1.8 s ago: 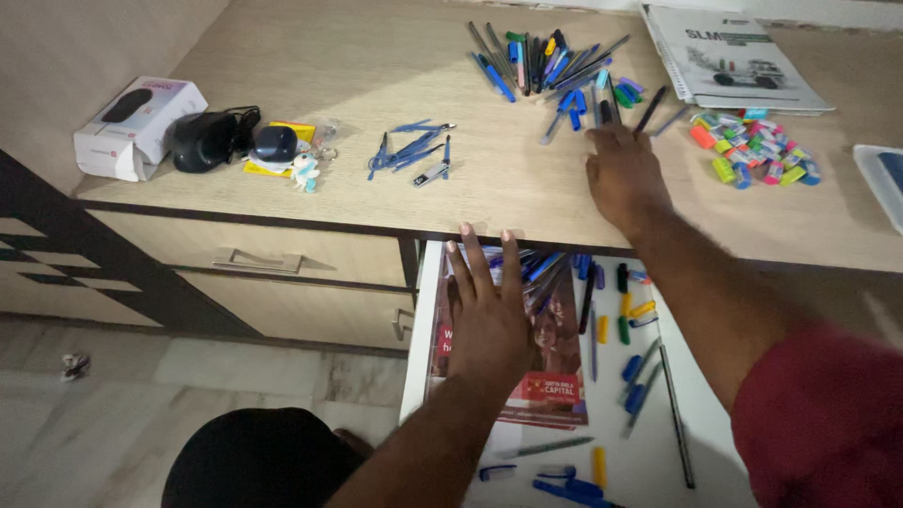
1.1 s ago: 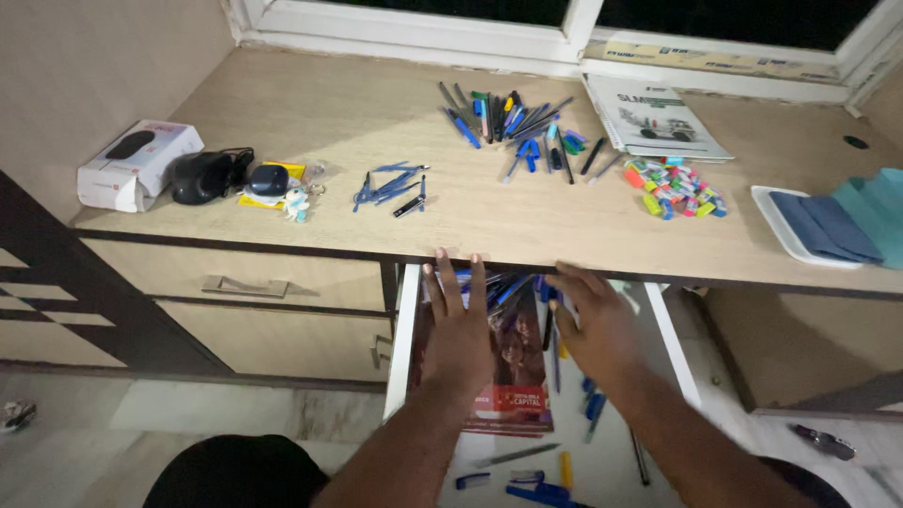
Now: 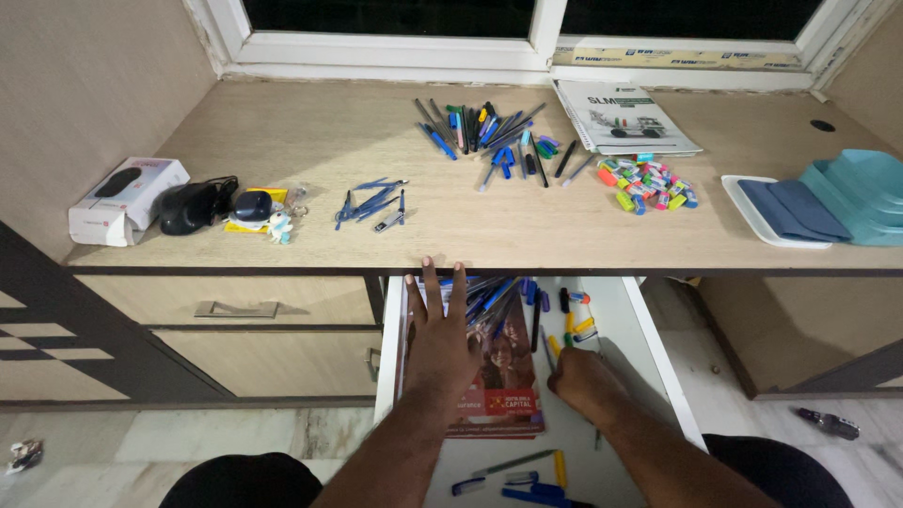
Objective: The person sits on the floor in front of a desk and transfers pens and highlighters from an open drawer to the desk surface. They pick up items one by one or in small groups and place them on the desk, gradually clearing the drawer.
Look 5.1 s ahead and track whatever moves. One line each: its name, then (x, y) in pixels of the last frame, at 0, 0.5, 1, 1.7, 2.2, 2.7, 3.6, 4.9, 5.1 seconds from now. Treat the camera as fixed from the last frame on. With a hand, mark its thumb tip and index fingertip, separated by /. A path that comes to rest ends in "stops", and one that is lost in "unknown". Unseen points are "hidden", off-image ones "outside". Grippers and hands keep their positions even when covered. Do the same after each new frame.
translucent grey pen: (546, 351) (536, 332) (554, 250) (523, 184) (507, 161) (515, 167) stops
blue pen cap: (582, 389) (582, 389) (582, 389) (582, 389) (582, 389) (582, 389) (582, 389) (552, 349) (542, 339)
grey pen with green cap: (596, 373) (596, 373) (596, 373) (596, 373) (596, 373) (596, 373) hidden (550, 378) (549, 357)
green pen: (600, 412) (600, 412) (600, 412) (600, 412) (600, 412) (600, 412) (600, 412) (550, 407) (551, 406)
blue pen cap: (595, 407) (595, 407) (595, 407) (595, 407) (595, 407) (595, 407) (595, 407) (551, 408) (552, 406)
left hand: (477, 343)/(460, 265) (481, 336)/(462, 263) (483, 339)/(464, 262) (482, 331)/(457, 258) (485, 323)/(452, 258) (487, 325)/(453, 255) (482, 338)/(460, 261) (468, 338)/(460, 261) (470, 334)/(460, 260)
right hand: (546, 378)/(559, 376) (541, 367)/(549, 361) (566, 289)/(572, 273) (530, 204)/(536, 195) (512, 179)/(518, 173) (523, 211)/(517, 192) (588, 363)/(584, 366) (546, 354)/(543, 340) (546, 347)/(545, 330)

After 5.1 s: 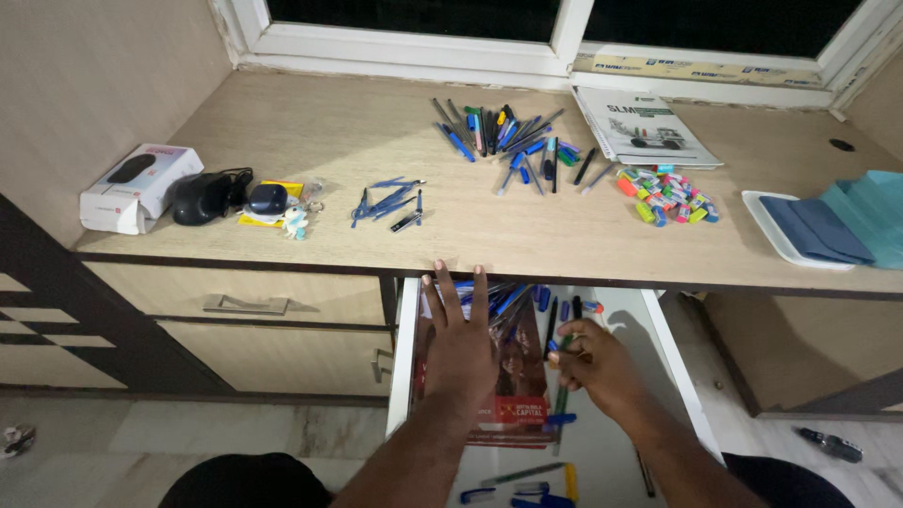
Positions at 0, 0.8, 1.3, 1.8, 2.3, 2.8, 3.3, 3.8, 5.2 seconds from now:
blue pen cap: (555, 347) (541, 185) (521, 173) stops
grey pen with green cap: (563, 367) (555, 355) (555, 355) (555, 355) (555, 355) (570, 374) hidden hidden (563, 319)
green pen: (560, 416) (560, 412) (560, 412) (560, 412) (560, 412) (560, 412) (584, 438) (583, 451) (585, 452)
left hand: (483, 340)/(477, 264) (496, 334)/(474, 263) (505, 327)/(471, 264) (504, 334)/(470, 263) (480, 341)/(479, 263) (501, 347)/(504, 278) (518, 388)/(542, 356) (507, 407)/(530, 374) (541, 370)/(548, 357)
right hand: (558, 356)/(557, 339) (525, 226)/(542, 194) (510, 199)/(529, 165) (508, 216)/(529, 170) (533, 327)/(537, 283) (555, 416)/(563, 370) (563, 404)/(556, 380) (560, 406)/(574, 404) (574, 326)/(573, 314)

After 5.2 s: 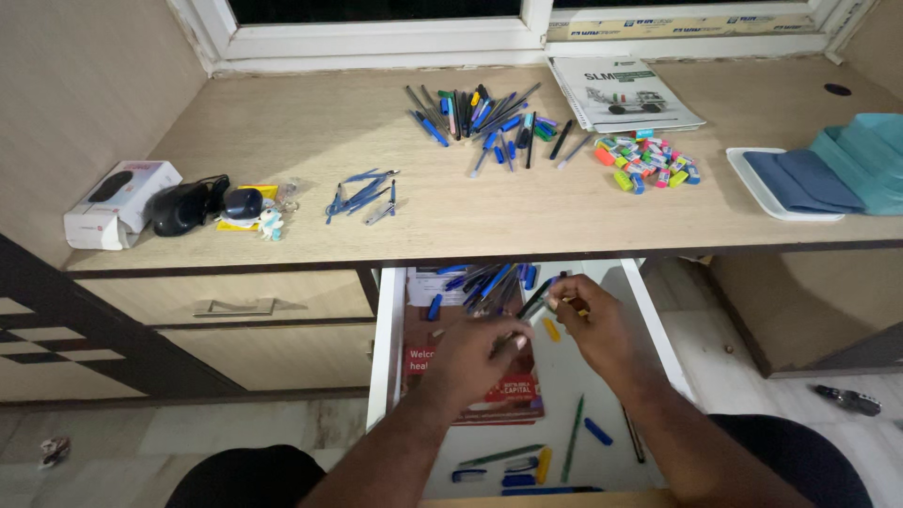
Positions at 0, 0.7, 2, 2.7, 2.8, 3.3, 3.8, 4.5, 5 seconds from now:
grey pen with green cap: (538, 298) (523, 286) (501, 145) stops
left hand: (518, 351)/(525, 337) (509, 339)/(515, 285) (486, 319)/(475, 259) (487, 322)/(475, 257) (488, 323)/(476, 256) (507, 334)/(516, 293) (518, 370)/(534, 365) (544, 342)/(556, 327) (545, 329)/(549, 319)
right hand: (552, 304)/(551, 292) (550, 313)/(553, 304) (513, 164)/(515, 153) (509, 223)/(502, 189) (530, 260)/(527, 234) (557, 340)/(545, 313) (567, 343)/(560, 325) (565, 333)/(563, 331) (560, 341)/(563, 336)

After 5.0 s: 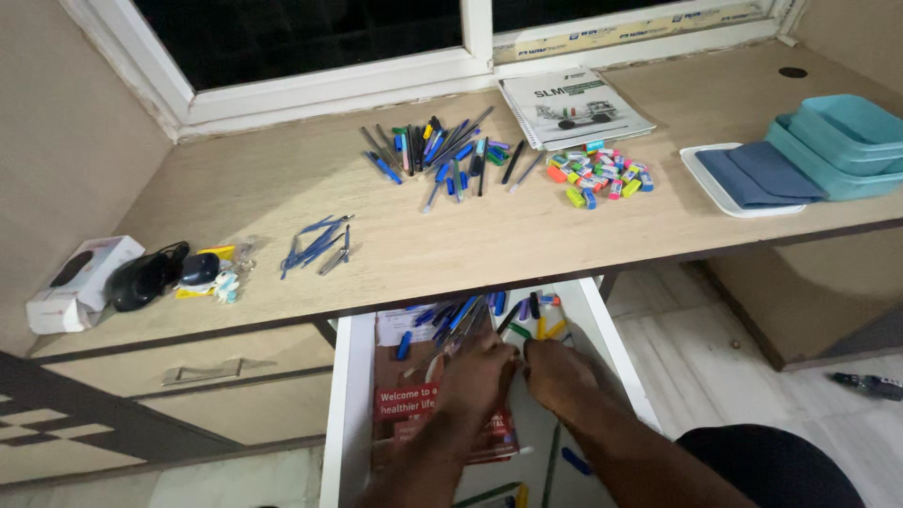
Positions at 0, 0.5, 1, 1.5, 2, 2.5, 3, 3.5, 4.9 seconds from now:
yellow pen cap: hidden (449, 215) (406, 195) (410, 199) stops
blue pen: hidden hidden hidden hidden hidden hidden hidden (481, 343) (475, 379)
left hand: (510, 363)/(515, 352) (458, 259)/(456, 219) (445, 232)/(412, 191) (448, 222)/(418, 193) (455, 243)/(418, 198) (477, 368)/(472, 305) (425, 390)/(451, 331) (448, 374)/(458, 360) (450, 371)/(457, 348)
right hand: (531, 372)/(536, 366) (520, 366)/(523, 367) (520, 370)/(522, 368) (515, 371)/(516, 371) (518, 373)/(522, 371) (512, 385)/(509, 383) (500, 387)/(502, 385) (508, 385)/(506, 379) (504, 393)/(507, 399)

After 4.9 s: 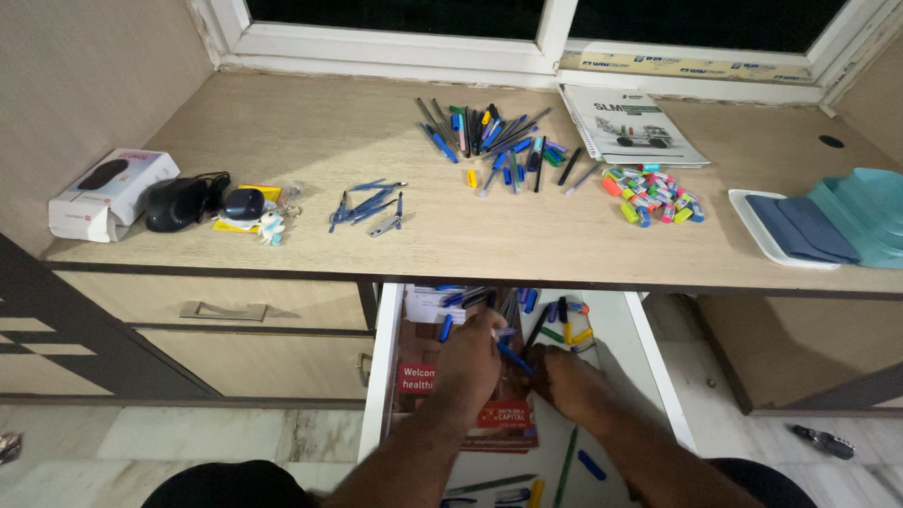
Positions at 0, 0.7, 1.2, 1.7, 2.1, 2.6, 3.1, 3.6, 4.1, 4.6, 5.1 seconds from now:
blue pen: (514, 357) (524, 342) (574, 234) (515, 174) (507, 168) stops
black pen with blue tip: (536, 327) (536, 327) (536, 327) (536, 327) (536, 327) (536, 327) (536, 327) (539, 332) (532, 338) (519, 326) (529, 309)
left hand: (491, 345)/(499, 325) (489, 319)/(470, 281) (493, 311)/(473, 287) (496, 312)/(467, 284) (495, 310)/(465, 285) (498, 318)/(469, 287) (503, 355)/(500, 325) (510, 354)/(508, 339) (510, 351)/(512, 336) (510, 350)/(512, 333) (507, 333)/(513, 295)
right hand: (534, 377)/(534, 383) (555, 361)/(558, 359) (607, 269)/(614, 281) (521, 199)/(533, 200) (518, 180)/(518, 187) (529, 291)/(526, 280) (537, 363)/(534, 332) (537, 360)/(546, 351) (529, 363)/(529, 359) (522, 345)/(514, 349) (530, 344)/(518, 335)

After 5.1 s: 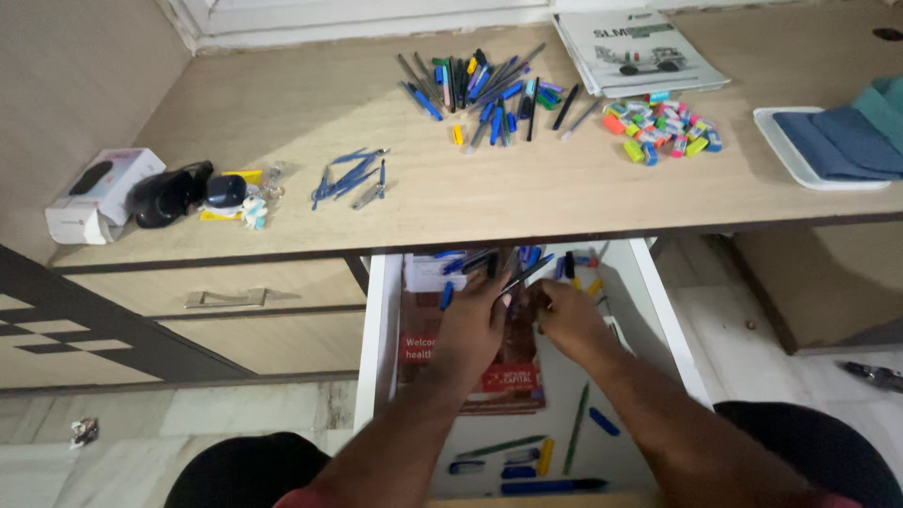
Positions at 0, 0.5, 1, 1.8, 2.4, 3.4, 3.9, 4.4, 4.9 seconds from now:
black pen with blue tip: (526, 274) (495, 170) (441, 119) (438, 114) (418, 124) (392, 143) stops
left hand: (505, 301)/(510, 260) (485, 226)/(503, 200) (470, 174)/(454, 128) (480, 143)/(444, 112) (483, 172)/(449, 131) (469, 335)/(471, 308) (491, 346)/(485, 332) (501, 329)/(482, 289) (502, 319)/(488, 287)
right hand: (536, 309)/(524, 300) (503, 349)/(497, 350) (502, 360)/(499, 354) (496, 359)/(493, 354) (508, 349)/(507, 343) (525, 308)/(523, 303) (520, 318)/(517, 307) (511, 339)/(502, 326) (522, 330)/(513, 321)

